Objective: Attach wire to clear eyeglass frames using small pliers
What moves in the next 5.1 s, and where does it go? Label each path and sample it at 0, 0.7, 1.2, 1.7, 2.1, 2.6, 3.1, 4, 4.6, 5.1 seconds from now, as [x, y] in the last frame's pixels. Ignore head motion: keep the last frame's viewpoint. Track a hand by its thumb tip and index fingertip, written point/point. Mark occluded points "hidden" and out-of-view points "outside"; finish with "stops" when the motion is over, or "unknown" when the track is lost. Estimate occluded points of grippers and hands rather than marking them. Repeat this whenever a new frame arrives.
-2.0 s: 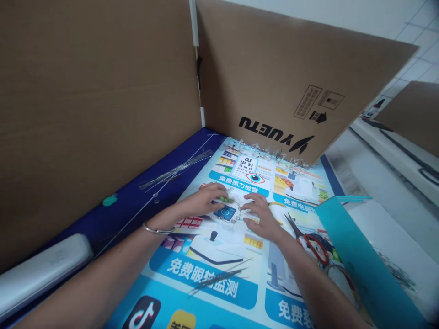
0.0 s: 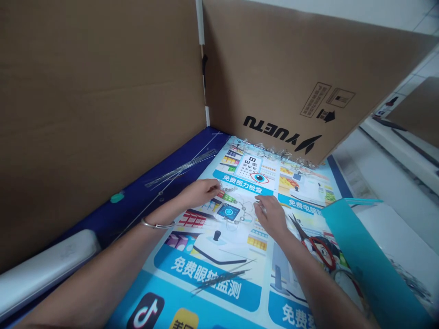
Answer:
left hand: [220, 191]/[221, 192] [225, 197]/[220, 202] [224, 196]/[222, 199] [224, 195]/[221, 198] [224, 184]/[226, 176] [248, 229]/[258, 210] [248, 231]/[258, 210] [218, 179]/[222, 177] [223, 188]/[229, 185] [224, 192]/[225, 191]
right hand: [257, 206]/[255, 199] [255, 208]/[258, 215] [256, 210]/[259, 216] [258, 210]/[260, 216] [265, 201]/[265, 209] [262, 202]/[261, 207] [261, 203]/[260, 208] [246, 220]/[243, 217] [249, 216]/[248, 215] [251, 211]/[249, 210]

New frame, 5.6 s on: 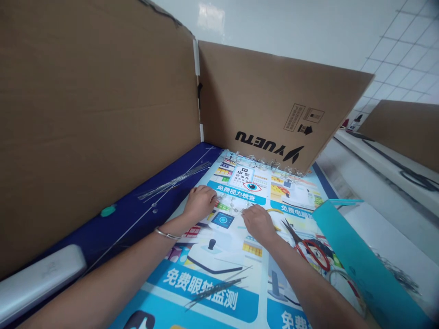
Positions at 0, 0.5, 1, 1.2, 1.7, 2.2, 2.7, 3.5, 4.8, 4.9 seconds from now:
thin metal wire piece: hidden hidden hidden hidden hidden hidden [225, 278] [237, 224] [239, 219] [239, 218]
left hand: [217, 198]/[216, 199] [216, 198]/[215, 200] [217, 199]/[218, 197] [215, 196]/[219, 194] [216, 197]/[222, 195] [214, 196]/[221, 194] [209, 191]/[215, 188] [233, 228]/[231, 232] [232, 224]/[232, 227] [232, 225]/[232, 228]
right hand: [245, 215]/[243, 215] [247, 212]/[244, 211] [251, 212]/[247, 209] [262, 207]/[256, 202] [259, 213]/[251, 208] [242, 225]/[238, 224] [237, 262]/[235, 265] [243, 233]/[241, 232] [248, 227]/[244, 228] [247, 227]/[244, 228]

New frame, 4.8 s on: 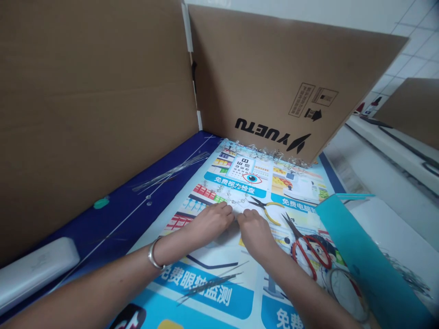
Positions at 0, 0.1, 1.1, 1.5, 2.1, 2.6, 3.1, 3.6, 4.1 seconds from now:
left hand: [227, 220]/[227, 223] [227, 220]/[227, 223] [227, 212]/[231, 214] [232, 213]/[232, 213] [233, 213]/[231, 214] [233, 213]/[232, 214] [233, 212]/[233, 214] [232, 214]/[231, 214] [230, 211]/[229, 212]
right hand: [244, 223]/[241, 224] [243, 222]/[241, 224] [242, 217]/[239, 217] [240, 215]/[240, 215] [242, 214]/[241, 214] [242, 213]/[241, 213] [242, 213]/[241, 213] [240, 214]/[240, 215] [240, 221]/[240, 217]

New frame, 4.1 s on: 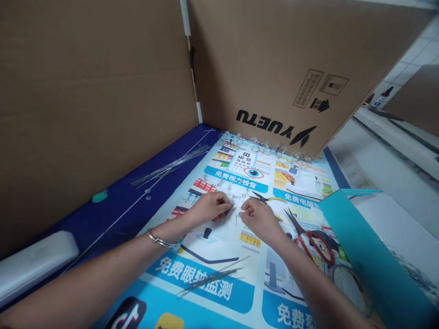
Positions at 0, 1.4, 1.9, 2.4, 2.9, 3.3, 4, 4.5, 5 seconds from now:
thin metal wire piece: hidden [234, 223] [234, 219] [235, 217] [235, 214] stops
left hand: [231, 206]/[230, 207] [219, 227]/[219, 236] [226, 223]/[225, 228] [228, 219]/[226, 224] [224, 214]/[226, 216] [231, 209]/[232, 209] [234, 207]/[232, 208] stops
right hand: [241, 216]/[241, 213] [250, 237]/[245, 239] [243, 226]/[242, 232] [246, 224]/[240, 225] [243, 216]/[237, 217] [238, 211]/[238, 210] [238, 208]/[239, 209] stops

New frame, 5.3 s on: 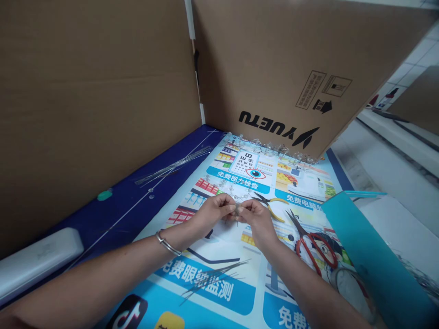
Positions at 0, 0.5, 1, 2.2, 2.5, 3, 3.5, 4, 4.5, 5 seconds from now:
thin metal wire piece: hidden hidden hidden [236, 250] [238, 243] [238, 241] [237, 240] [238, 237] stops
left hand: [237, 207]/[234, 208] [232, 208]/[231, 209] [227, 210]/[227, 212] [232, 210]/[235, 214] [231, 227]/[239, 232] [226, 222]/[226, 227] [230, 222]/[227, 224] [227, 217]/[227, 219] [222, 208]/[225, 211] [231, 208]/[231, 209]
right hand: [242, 208]/[242, 208] [243, 216]/[243, 215] [229, 272]/[228, 274] [252, 247]/[250, 250] [251, 241]/[245, 244] [246, 234]/[240, 234] [245, 231]/[239, 230] [245, 223]/[238, 223] [242, 217]/[238, 216] [240, 211]/[241, 211]

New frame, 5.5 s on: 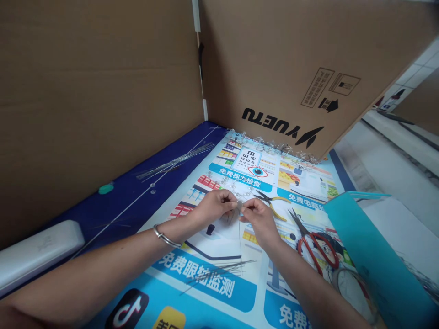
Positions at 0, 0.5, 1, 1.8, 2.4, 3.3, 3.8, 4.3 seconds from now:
thin metal wire piece: [240, 232] [241, 232] [241, 232] [240, 237] [242, 231] [243, 223] [241, 218] [241, 217]
left hand: [238, 204]/[236, 206] [238, 205]/[236, 206] [239, 206]/[236, 207] [227, 204]/[230, 206] [228, 205]/[228, 207] [236, 223]/[233, 225] [235, 218]/[235, 221] [233, 217]/[232, 222]
right hand: [243, 208]/[245, 208] [244, 208]/[246, 209] [244, 208]/[246, 208] [241, 231]/[248, 231] [251, 244]/[249, 244] [250, 232]/[253, 237] [253, 223]/[249, 227] [254, 223]/[248, 226]

